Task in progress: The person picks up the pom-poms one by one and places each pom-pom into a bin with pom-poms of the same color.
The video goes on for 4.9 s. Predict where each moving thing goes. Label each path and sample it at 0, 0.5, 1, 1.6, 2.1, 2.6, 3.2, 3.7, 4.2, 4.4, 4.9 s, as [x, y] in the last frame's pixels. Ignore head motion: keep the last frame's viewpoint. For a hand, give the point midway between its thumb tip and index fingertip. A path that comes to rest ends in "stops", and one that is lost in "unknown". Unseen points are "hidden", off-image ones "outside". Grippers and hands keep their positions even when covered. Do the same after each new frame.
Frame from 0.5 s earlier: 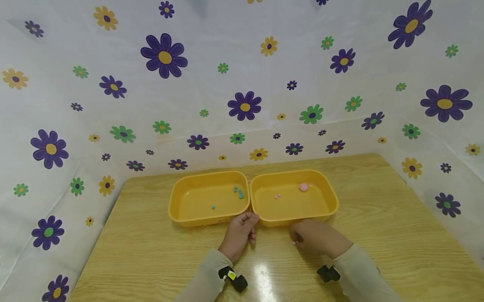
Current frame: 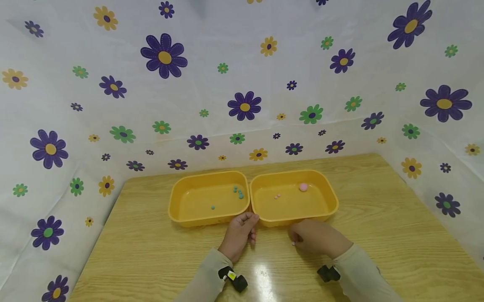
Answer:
small pink pom-pom: hidden hidden hidden [307, 196] [307, 196] [307, 196] [305, 197] [305, 197] [303, 195] [303, 190] [295, 191]
right hand: [296, 241] [294, 241] [295, 223] [307, 200] [309, 200] [308, 201] [307, 202] [307, 202] [305, 199] [304, 192] [293, 175]

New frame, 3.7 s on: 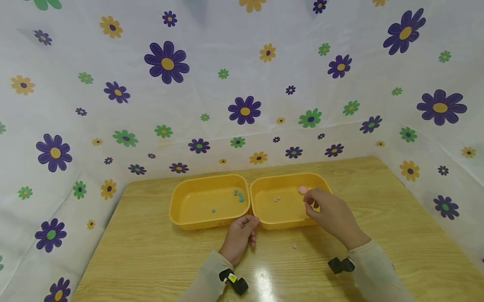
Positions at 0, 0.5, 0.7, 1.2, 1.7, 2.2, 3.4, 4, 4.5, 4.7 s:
small pink pom-pom: [305, 200] [303, 197] [302, 192] [294, 194] [287, 195] [281, 196] stops
right hand: [306, 204] [305, 201] [304, 194] [292, 177] [289, 190] [286, 189] [296, 212] [299, 224] [297, 231] [294, 236]

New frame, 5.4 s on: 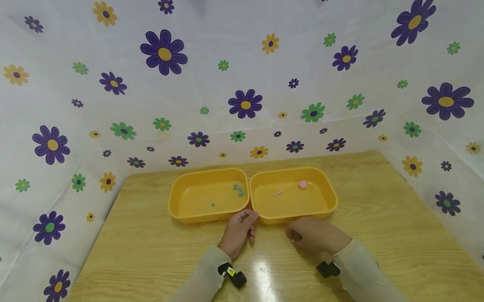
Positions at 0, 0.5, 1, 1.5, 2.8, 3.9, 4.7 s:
small pink pom-pom: [293, 241] hidden hidden hidden [306, 195] [306, 192] [303, 192]
right hand: [293, 239] [293, 240] [293, 240] [294, 241] [307, 196] [308, 195] [304, 196]

